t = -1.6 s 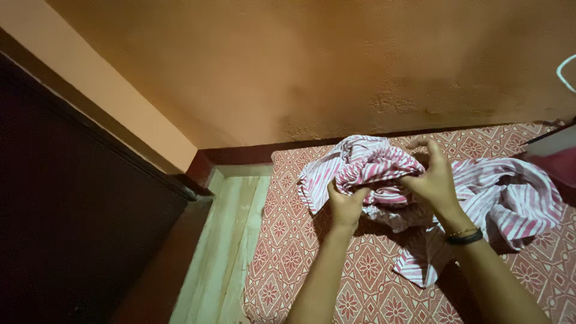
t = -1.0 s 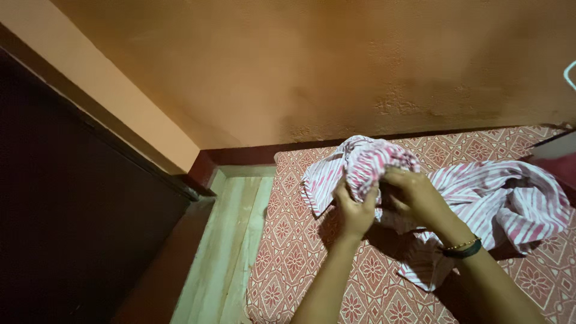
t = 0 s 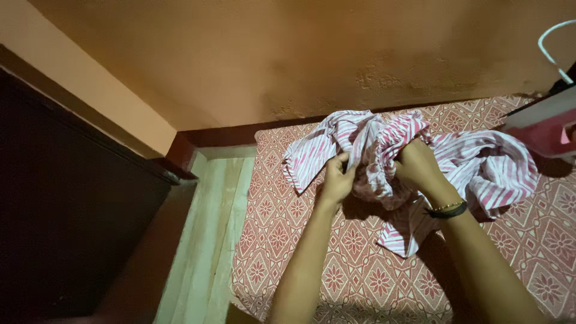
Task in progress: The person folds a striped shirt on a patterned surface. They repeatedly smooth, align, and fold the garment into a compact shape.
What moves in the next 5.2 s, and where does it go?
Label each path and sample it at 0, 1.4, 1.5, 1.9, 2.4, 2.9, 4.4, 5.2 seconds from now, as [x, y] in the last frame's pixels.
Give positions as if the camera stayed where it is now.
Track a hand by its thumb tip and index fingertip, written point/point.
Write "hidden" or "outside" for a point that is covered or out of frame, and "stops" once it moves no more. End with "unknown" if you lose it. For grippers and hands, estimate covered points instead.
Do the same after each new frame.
pink and white striped garment: [389, 164] [393, 160] [394, 163] [391, 164] [383, 167] [382, 167] [393, 166] [429, 170]
left hand: [359, 161]/[359, 153] [367, 180]/[364, 184] [371, 181]/[378, 178] [340, 161]/[347, 154] [357, 165]/[351, 154] [334, 151]/[308, 139] [343, 177]/[341, 151] [393, 174]/[355, 156]
right hand: [396, 158]/[394, 146] [390, 163]/[389, 154] [388, 163]/[386, 152] [400, 166]/[393, 157] [388, 175]/[383, 172] [389, 169]/[386, 167] [388, 169]/[391, 168] [380, 183]/[390, 184]

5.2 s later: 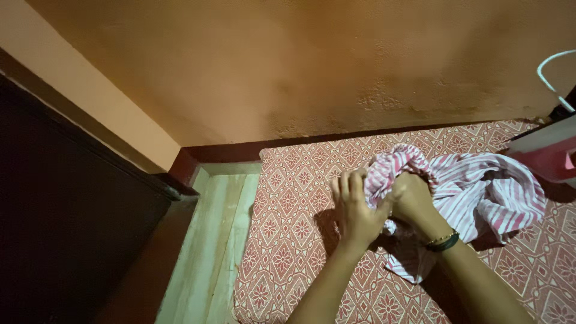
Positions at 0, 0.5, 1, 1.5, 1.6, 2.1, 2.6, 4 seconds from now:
pink and white striped garment: [439, 191] [398, 182] [379, 177] [388, 172] [389, 171] [392, 180] [389, 173] [386, 169]
left hand: [403, 195]/[364, 175] [318, 169]/[328, 173] [244, 185]/[254, 183] [377, 184]/[372, 176] [392, 193]/[377, 173] [380, 204]/[376, 185] [362, 189]/[363, 181] [365, 166]/[361, 178]
right hand: [388, 203]/[399, 204] [390, 176]/[399, 178] [398, 165]/[404, 155] [389, 174]/[403, 152] [398, 185]/[406, 161] [405, 176]/[404, 175] [405, 176]/[402, 160] [389, 179]/[396, 160]

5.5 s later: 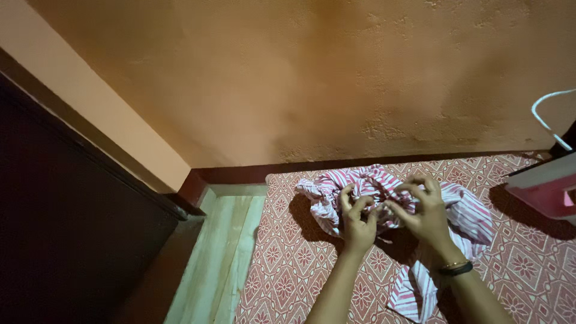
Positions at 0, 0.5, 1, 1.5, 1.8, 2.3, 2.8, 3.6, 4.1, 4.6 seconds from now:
left hand: [381, 206]/[372, 204] [381, 207]/[370, 207] [380, 208]/[372, 205] [381, 207]/[372, 205] [381, 208]/[374, 207] [379, 207]/[373, 205] [375, 204]/[371, 210] [369, 199]/[368, 198] [355, 193]/[352, 196] [383, 221]/[375, 187]
right hand: [392, 206]/[400, 194] [422, 189]/[422, 179] [411, 205]/[405, 192] [423, 184]/[427, 175] [402, 205]/[391, 192] [429, 185]/[426, 179] [412, 194]/[411, 193] [397, 209]/[396, 190] [410, 194]/[413, 179] [414, 205]/[404, 192]

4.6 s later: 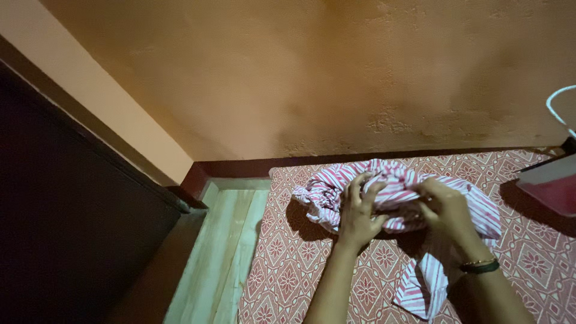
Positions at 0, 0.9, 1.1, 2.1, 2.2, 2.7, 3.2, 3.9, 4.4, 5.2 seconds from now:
pink and white striped garment: [396, 193] [397, 189] [395, 189] [393, 190] [394, 189] [403, 194] [387, 203] [399, 206] [366, 198] [370, 194]
left hand: [388, 217]/[382, 183] [384, 213]/[374, 188] [385, 214]/[369, 181] [397, 219]/[377, 181] [393, 221]/[377, 177] [382, 210]/[358, 174] [309, 203]/[317, 186] [387, 200]/[381, 193] [396, 211]/[401, 209] [391, 211]/[391, 212]
right hand: [421, 202]/[412, 189] [424, 188]/[433, 175] [405, 210]/[405, 194] [409, 205]/[407, 189] [412, 197]/[410, 189] [452, 175]/[449, 177] [472, 181]/[470, 179] [432, 182]/[428, 185] [443, 178]/[438, 182] [423, 201]/[417, 183]

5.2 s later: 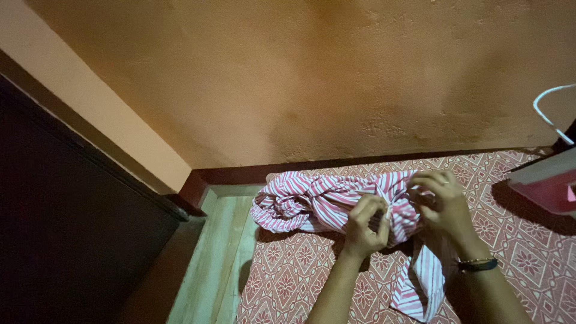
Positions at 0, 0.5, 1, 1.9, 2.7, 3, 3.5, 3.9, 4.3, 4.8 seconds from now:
pink and white striped garment: [364, 196] [369, 198] [371, 193] [381, 205] [381, 203] [381, 205] [385, 209] [384, 206] [385, 208] [354, 204]
left hand: [386, 212]/[386, 213] [393, 217]/[376, 218] [382, 222]/[399, 202] [381, 202]/[378, 204] [377, 205]/[373, 205] [370, 206]/[364, 207] [373, 211]/[375, 206] [385, 219]/[377, 201] [378, 221]/[378, 202] [388, 223]/[382, 190]
right hand: [418, 202]/[411, 184] [427, 187]/[426, 186] [424, 184]/[420, 188] [439, 177]/[435, 181] [416, 193]/[420, 188] [427, 188]/[432, 184] [417, 207]/[415, 206] [407, 213]/[411, 204] [424, 218]/[425, 202] [400, 221]/[396, 203]

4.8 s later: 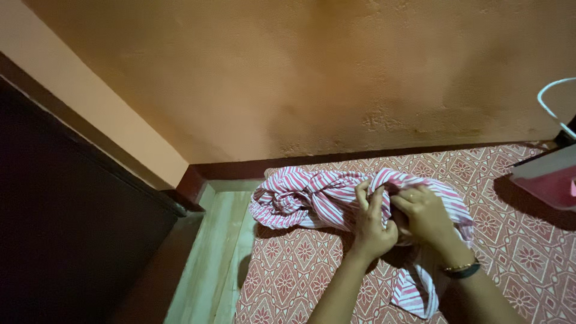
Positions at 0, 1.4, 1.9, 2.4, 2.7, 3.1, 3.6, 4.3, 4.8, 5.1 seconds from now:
pink and white striped garment: [353, 200] [375, 192] [378, 190] [363, 187] [374, 197] [370, 198] [364, 196] [373, 199] [381, 198] [375, 191]
left hand: [386, 219]/[381, 185] [350, 207]/[353, 187] [354, 201]/[348, 176] [377, 194]/[378, 197] [367, 191]/[372, 194] [357, 186]/[363, 198] [338, 187]/[342, 185] [364, 189]/[369, 188] [362, 222]/[379, 200] [333, 208]/[341, 189]
right hand: [399, 216]/[395, 198] [470, 167]/[477, 156] [455, 170]/[462, 163] [383, 210]/[382, 185] [395, 193]/[400, 184] [385, 210]/[394, 195] [388, 212]/[399, 198] [394, 201]/[398, 191] [442, 174]/[432, 185] [465, 166]/[450, 181]

